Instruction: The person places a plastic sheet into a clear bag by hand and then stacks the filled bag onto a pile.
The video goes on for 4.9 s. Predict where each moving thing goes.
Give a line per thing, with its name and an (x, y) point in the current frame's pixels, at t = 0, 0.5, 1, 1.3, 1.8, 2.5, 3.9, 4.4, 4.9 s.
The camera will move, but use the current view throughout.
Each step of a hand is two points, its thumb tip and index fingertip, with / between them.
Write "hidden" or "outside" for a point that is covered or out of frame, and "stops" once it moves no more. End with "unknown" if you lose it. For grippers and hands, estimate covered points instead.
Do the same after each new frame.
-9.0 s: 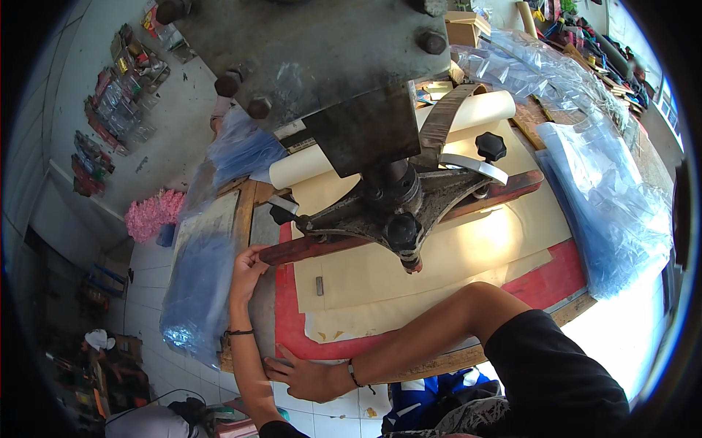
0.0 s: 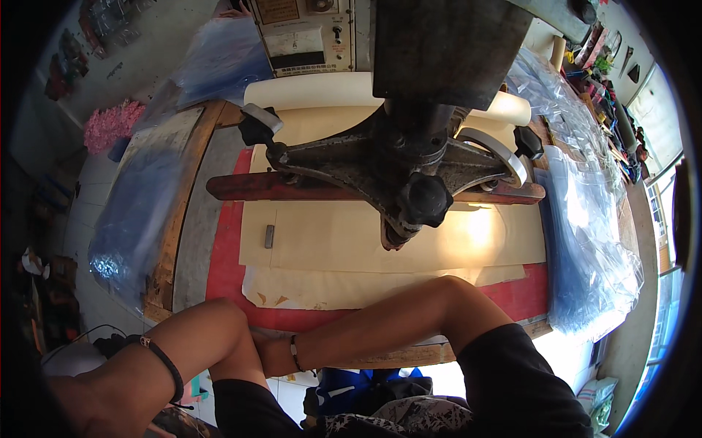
right hand: (254, 374)/(239, 367) (249, 376)/(232, 365) (222, 358)/(196, 340) (245, 350)/(242, 341) (243, 344)/(234, 331) (270, 348)/(257, 339) (249, 349)/(244, 343) (396, 374)/(393, 367) (432, 380)/(429, 376)

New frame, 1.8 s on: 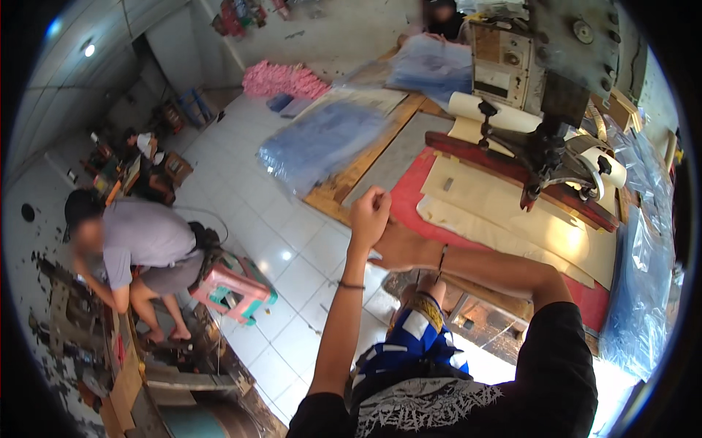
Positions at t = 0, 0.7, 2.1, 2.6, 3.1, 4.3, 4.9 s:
left hand: (389, 195)/(387, 199) (406, 194)/(402, 198) (395, 192)/(390, 204) (395, 192)/(390, 205) (399, 194)/(391, 207) (407, 209)/(399, 213) (404, 208)/(395, 214)
right hand: (372, 260)/(369, 248) (395, 269)/(389, 258) (382, 259)/(381, 253) (476, 332)/(477, 325) (468, 398)/(468, 394) (464, 408)/(463, 411) (509, 369)/(509, 368)

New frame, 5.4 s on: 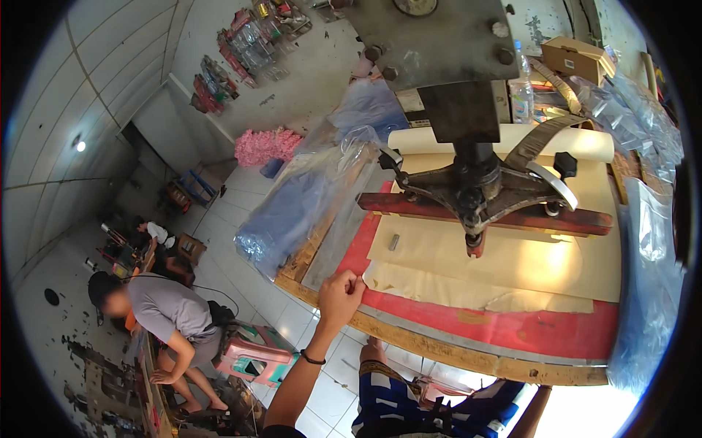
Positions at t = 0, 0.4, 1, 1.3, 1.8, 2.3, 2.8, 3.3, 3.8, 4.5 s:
clear plastic bag: (342, 175) (342, 175) (342, 175) (342, 175) (342, 175) (342, 175) (342, 175) (346, 203) (228, 248) (286, 324)
left hand: (361, 280)/(352, 288) (361, 280)/(352, 289) (361, 274)/(355, 282) (308, 435)/(285, 433) outside outside (342, 235)/(318, 215) (331, 230)/(327, 227) (209, 277)/(216, 268) (278, 363)/(287, 353)
right hand: (561, 352)/(574, 351) (564, 351)/(576, 349) (583, 342)/(589, 335) (569, 354)/(576, 348) (529, 387)/(545, 379) (525, 392)/(542, 383) (520, 386)/(534, 377) (515, 380)/(523, 374) (472, 380)/(474, 376) (357, 349)/(368, 324)

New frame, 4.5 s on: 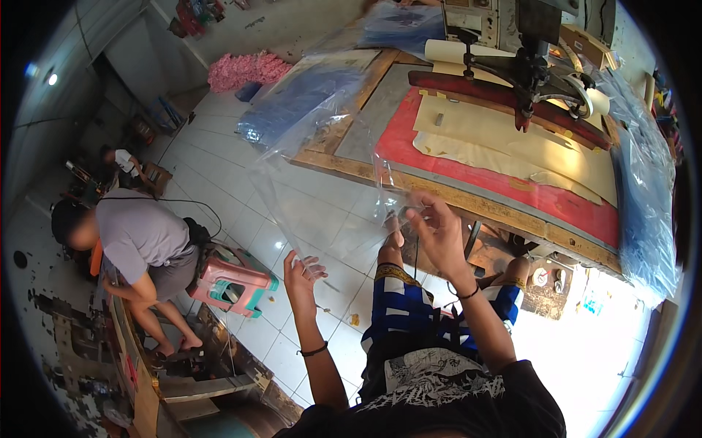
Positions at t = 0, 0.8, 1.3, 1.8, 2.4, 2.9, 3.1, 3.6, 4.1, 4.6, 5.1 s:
clear plastic bag: (326, 192) (449, 208) (447, 195) (464, 207) (457, 239) (466, 238) (474, 235) (458, 245) (466, 238) (463, 247) (465, 259)
left hand: (291, 260)/(298, 249) (390, 263)/(392, 251) (393, 223)/(382, 209) (391, 224)/(402, 217) (392, 231)/(389, 218) (363, 242)/(375, 210) (360, 220)/(372, 201) (367, 214)/(376, 203) (358, 215)/(366, 216) (390, 239)/(385, 227) (477, 235)/(469, 226)
right hand: (409, 219)/(421, 190) (544, 279)/(534, 255) (513, 261)/(517, 247) (534, 253)/(532, 251) (514, 273)/(517, 265) (534, 276)/(535, 242) (551, 266)/(540, 243) (531, 248)/(529, 252) (547, 235)/(539, 240) (516, 261)/(524, 233) (494, 270)/(496, 253)

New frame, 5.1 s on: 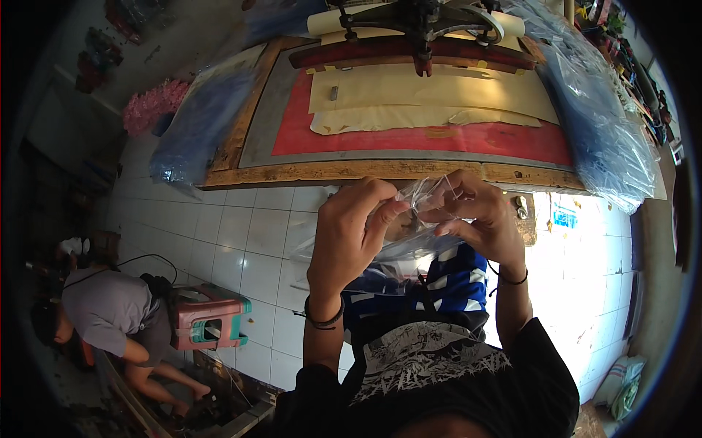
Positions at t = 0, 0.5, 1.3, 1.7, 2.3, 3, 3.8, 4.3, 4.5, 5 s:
clear plastic bag: (395, 235) (408, 227) (418, 230) (413, 234) (415, 230) (401, 170) (426, 194) (435, 205) (428, 201) (440, 163)
left hand: (401, 206)/(389, 198) (407, 186)/(397, 185) (426, 167)/(419, 158) (446, 201)/(431, 175) (453, 171)/(447, 162) (343, 146)/(334, 131) (400, 166)/(408, 153) (455, 158)/(457, 151) (451, 148)/(445, 146) (354, 146)/(353, 140)
right hand: (433, 237)/(430, 218) (438, 218)/(435, 194) (431, 193)/(455, 184) (437, 190)/(474, 184) (452, 167)/(462, 165) (486, 154)/(485, 137) (486, 149)/(482, 143) (461, 139)/(456, 134) (451, 135)/(457, 140) (515, 83)/(516, 105)

